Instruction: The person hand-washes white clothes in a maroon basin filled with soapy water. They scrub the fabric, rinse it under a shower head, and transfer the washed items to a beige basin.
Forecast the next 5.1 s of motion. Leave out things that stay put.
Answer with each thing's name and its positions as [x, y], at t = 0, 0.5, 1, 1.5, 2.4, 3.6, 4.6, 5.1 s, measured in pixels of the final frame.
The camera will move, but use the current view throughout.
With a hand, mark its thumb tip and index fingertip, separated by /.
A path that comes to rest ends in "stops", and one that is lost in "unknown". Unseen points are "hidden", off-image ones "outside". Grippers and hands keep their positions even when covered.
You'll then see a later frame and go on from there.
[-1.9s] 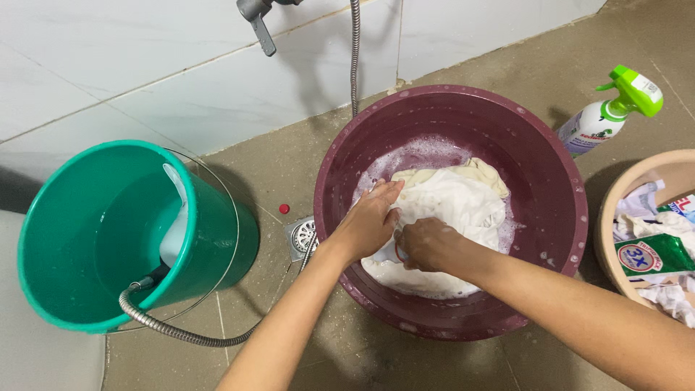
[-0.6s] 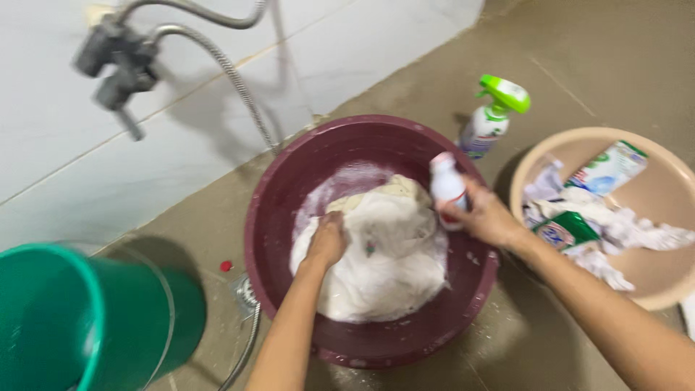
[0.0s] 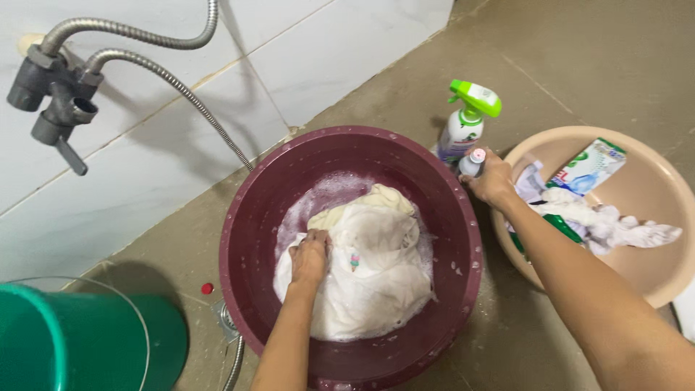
small white shirt with ice cream motif: [364, 272] [364, 269] [341, 306] [317, 297] [303, 292] [311, 351] [331, 280] [304, 185]
left hand: [326, 247]/[326, 237] [328, 250]/[330, 242] [326, 261]/[325, 249] [290, 280]/[284, 273] [231, 195]/[248, 217] [302, 285]/[292, 280] [216, 264]/[211, 243] [216, 181]/[218, 160]
right hand: [459, 177]/[471, 155] [454, 154]/[462, 130] [334, 273]/[336, 258] [349, 234]/[347, 239] [306, 189]/[325, 206] [325, 244]/[338, 239] [427, 194]/[410, 165] [381, 82]/[384, 75]

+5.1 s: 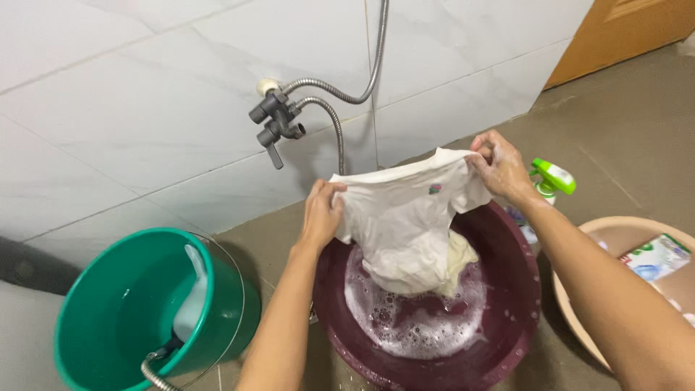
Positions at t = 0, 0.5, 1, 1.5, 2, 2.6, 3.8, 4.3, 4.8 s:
small white shirt with ice cream motif: [404, 219] [403, 173] [404, 219] [390, 211] stops
cream cloth: [456, 258] [456, 258] [456, 258] [420, 261] [421, 305] [412, 257] [420, 276] [416, 290] [438, 274]
left hand: [336, 205]/[342, 190] [326, 170]/[337, 149] [329, 216]/[345, 200] [379, 282]/[401, 262] [412, 323]/[412, 288] [434, 243]/[426, 246] [391, 270]/[413, 258] [403, 277]/[422, 268] [415, 276]/[386, 260]
right hand: [472, 156]/[475, 151] [484, 93]/[484, 94] [463, 174]/[460, 175] [449, 270]/[431, 263] [424, 290]/[427, 297] [418, 296]/[428, 241] [411, 264]/[417, 264] [406, 295]/[417, 285] [422, 281]/[434, 270]

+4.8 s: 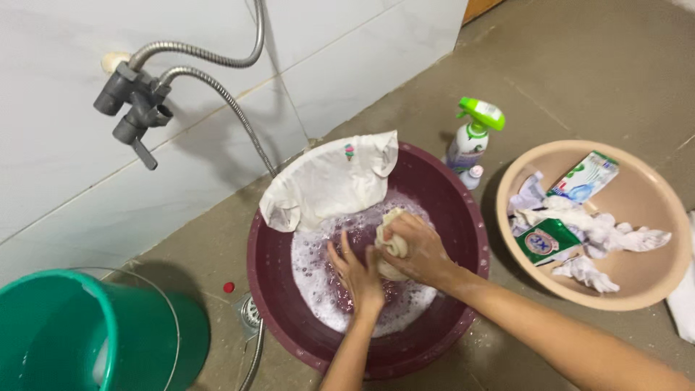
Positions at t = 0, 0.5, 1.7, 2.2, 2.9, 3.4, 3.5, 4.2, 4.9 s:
cream cloth: [393, 241] [610, 254] [658, 283] [658, 283] hidden hidden hidden hidden hidden
white shirt with red and black print: [684, 299] [684, 299] outside outside outside [619, 254] [615, 283] stops
left hand: [373, 245]/[340, 232] [565, 274]/[577, 224] outside outside outside [612, 231]/[569, 190] [618, 234]/[585, 192] outside outside
right hand: [378, 251]/[389, 236] [587, 263]/[599, 245] outside unknown

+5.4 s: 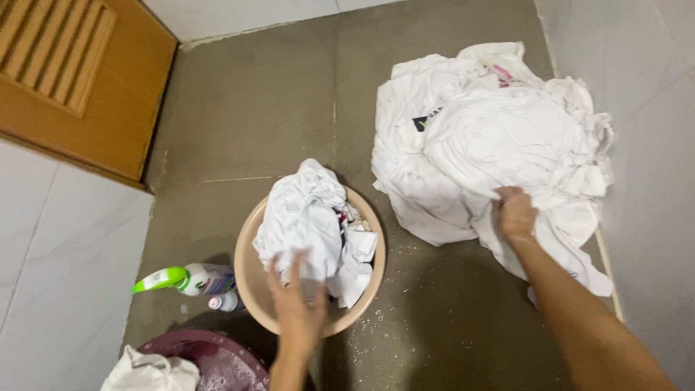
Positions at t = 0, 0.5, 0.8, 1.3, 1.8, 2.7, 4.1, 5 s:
plain white shirt: [516, 152] [500, 126] [475, 241] outside outside outside stops
left hand: [324, 285]/[302, 245] [433, 249]/[417, 192] [455, 251]/[437, 208] [211, 328]/[171, 331] outside outside outside outside
right hand: [496, 205]/[493, 194] [530, 158]/[526, 159] [539, 178]/[522, 169] [213, 338]/[199, 323] outside outside outside outside

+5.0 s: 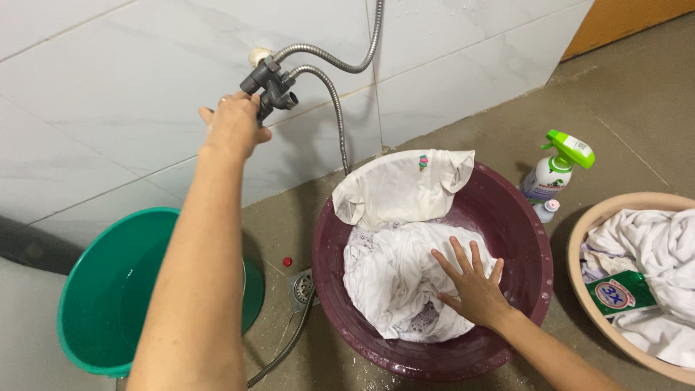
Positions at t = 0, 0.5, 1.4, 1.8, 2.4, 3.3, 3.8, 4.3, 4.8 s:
plain white shirt: [407, 279] [407, 279] [407, 279] [407, 279] [407, 279] [432, 259] [430, 253] [461, 211] [425, 258]
gray faucet lever: [258, 122] [254, 120] hidden hidden [249, 135] stops
maroon basin: [432, 267] [432, 267] [432, 267] [432, 267] [427, 263] [441, 252] stops
left hand: [267, 137]/[257, 106] [266, 132]/[257, 106] [286, 131]/[279, 99] [274, 123]/[271, 92] [383, 325]/[380, 301] [403, 279]/[405, 276] [408, 232]/[397, 209] [355, 225]/[337, 208] [386, 231]/[387, 211]
right hand: [438, 297]/[433, 250] [434, 292]/[427, 244] [392, 257]/[383, 198] [405, 243]/[401, 189] [426, 357]/[415, 331] [452, 342]/[440, 304] [438, 218]/[433, 214] [586, 104]/[576, 105] [419, 311]/[412, 275]

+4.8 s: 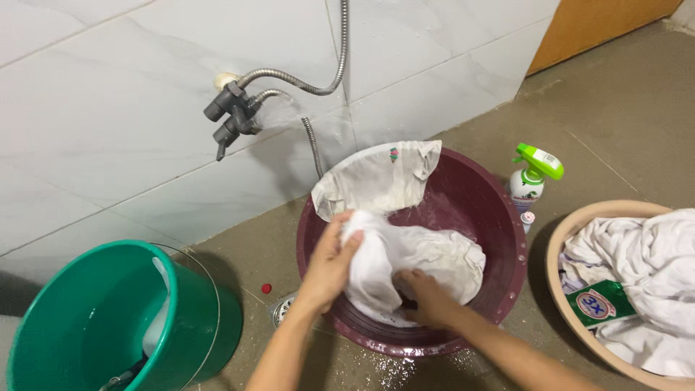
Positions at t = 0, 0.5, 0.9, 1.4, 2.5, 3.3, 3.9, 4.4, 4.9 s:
plain white shirt: [404, 261] [393, 250] [404, 257] [399, 257] [388, 253] [393, 258] [460, 189] [426, 133] [426, 285]
left hand: [363, 235]/[364, 216] [321, 231]/[303, 214] [415, 272]/[406, 240] [385, 241]/[395, 243] [335, 214]/[307, 195] [272, 226]/[283, 204] [237, 208]/[224, 200] [176, 86]/[196, 90] [310, 338]/[325, 311]
right hand: [405, 316]/[396, 280] [459, 226]/[462, 227] [419, 255]/[423, 252] [448, 257]/[441, 246] [450, 212]/[447, 225] [509, 210]/[497, 197] [686, 13]/[647, 4] outside [568, 283]/[543, 271]

